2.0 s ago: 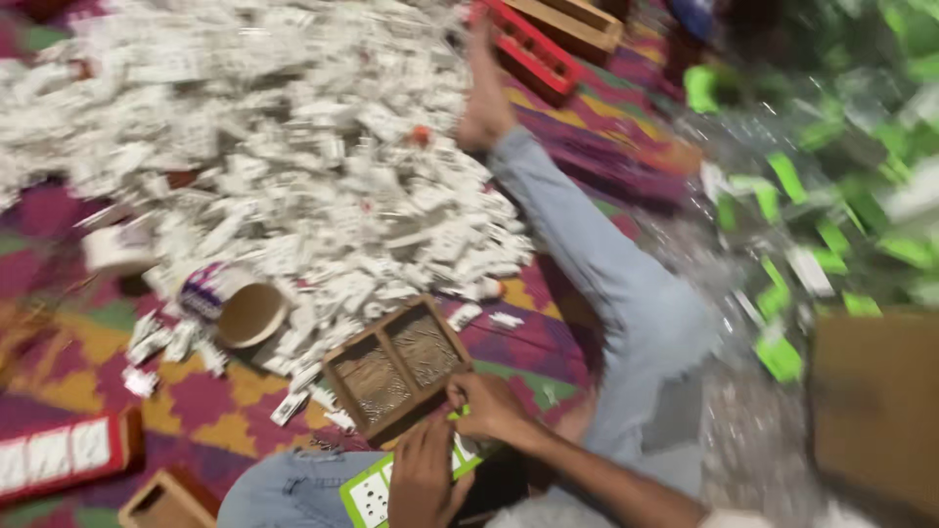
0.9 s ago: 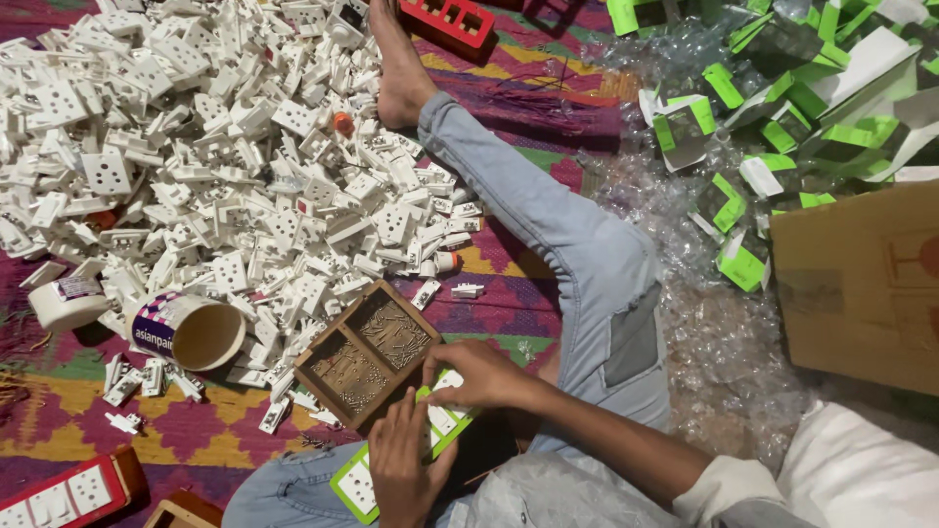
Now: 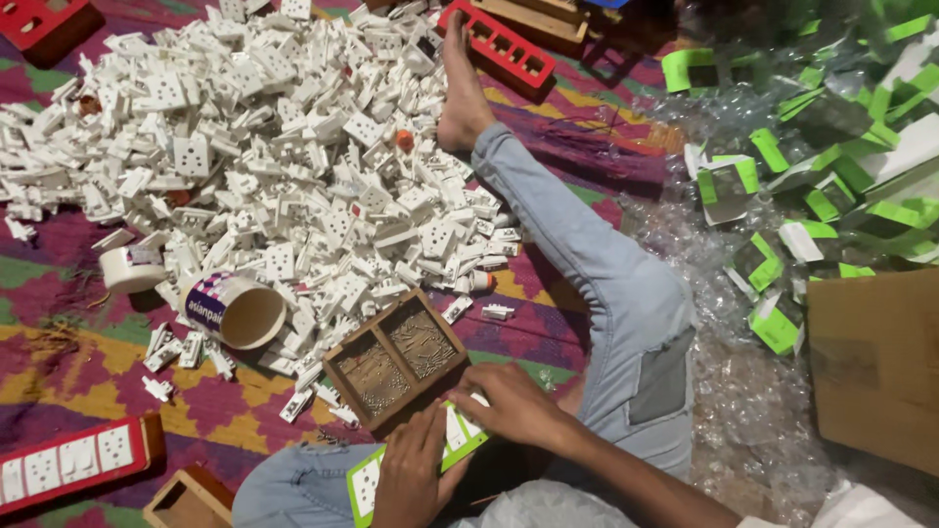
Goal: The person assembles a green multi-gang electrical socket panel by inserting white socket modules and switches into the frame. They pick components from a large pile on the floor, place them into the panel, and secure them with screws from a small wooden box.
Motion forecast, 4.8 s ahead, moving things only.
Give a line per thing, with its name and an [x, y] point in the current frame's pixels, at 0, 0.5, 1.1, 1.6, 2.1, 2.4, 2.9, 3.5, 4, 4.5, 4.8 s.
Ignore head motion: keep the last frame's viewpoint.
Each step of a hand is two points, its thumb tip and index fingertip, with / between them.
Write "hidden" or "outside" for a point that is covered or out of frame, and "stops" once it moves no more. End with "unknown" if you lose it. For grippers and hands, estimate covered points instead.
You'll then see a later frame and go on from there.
green socket panel with white modules: [418, 456] [417, 461] [416, 459] [415, 430] stops
left hand: [463, 459]/[440, 407] [469, 457]/[445, 409] [471, 453]/[449, 410] [457, 411]/[423, 383] stops
right hand: [453, 402]/[468, 398] [457, 408]/[467, 395] [455, 416]/[462, 397] [474, 349]/[470, 347] [473, 357]/[473, 361] [474, 354]/[473, 357] [475, 356]/[475, 360] [547, 264]/[537, 291] [513, 356]/[533, 362] [423, 79]/[431, 77] [510, 369]/[523, 365]

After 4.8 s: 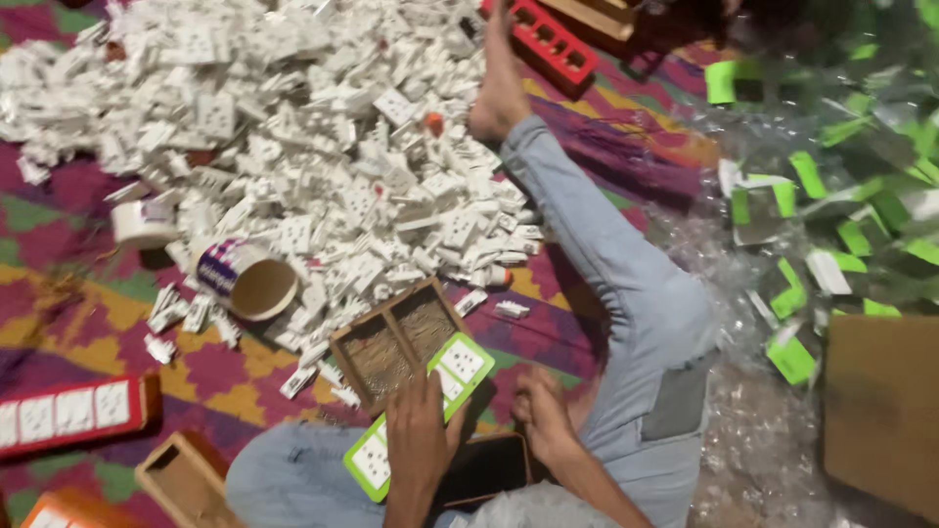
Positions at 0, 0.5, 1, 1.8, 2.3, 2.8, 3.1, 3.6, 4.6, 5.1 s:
green socket panel with white modules: [418, 417] [387, 372] [348, 316] [378, 319] [353, 317] [289, 326] [292, 324] [302, 322] hidden [291, 321]
left hand: [464, 402]/[433, 372] [401, 392]/[372, 364] [310, 299]/[348, 273] [338, 302]/[384, 279] [310, 304]/[359, 274] [234, 327]/[283, 277] [237, 327]/[285, 279] [241, 326]/[288, 283] unknown
right hand: [517, 368]/[531, 366] [548, 290]/[562, 294] [432, 434]/[449, 431] [416, 427]/[440, 426] [451, 341]/[457, 333] [388, 362]/[358, 342] [385, 326]/[356, 305] [358, 330]/[347, 315] [407, 370]/[405, 359] [404, 371]/[393, 361]

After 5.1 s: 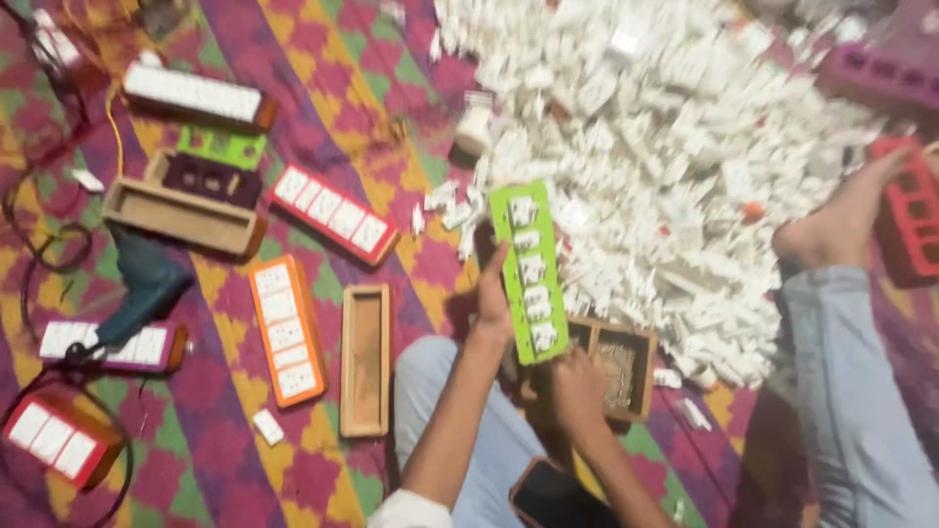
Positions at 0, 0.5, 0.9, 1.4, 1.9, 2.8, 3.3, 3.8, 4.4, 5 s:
green socket panel with white modules: [528, 271] [536, 266] [536, 266] [540, 254] [562, 304] [600, 423] stops
left hand: [501, 239]/[542, 228] [511, 230]/[556, 225] [512, 232]/[556, 226] [515, 218]/[560, 212] [540, 261]/[585, 261] [596, 377]/[622, 391] [600, 379]/[619, 385] [601, 380]/[622, 383] [602, 382]/[617, 381] [593, 377]/[626, 388]
right hand: [553, 375]/[549, 359] [534, 377]/[533, 366] [533, 375]/[534, 362] [539, 364]/[541, 345] [629, 341]/[635, 325] [635, 399]/[634, 387] [632, 403]/[634, 390] [636, 406]/[641, 394] [631, 403]/[635, 393] [639, 402]/[642, 389]

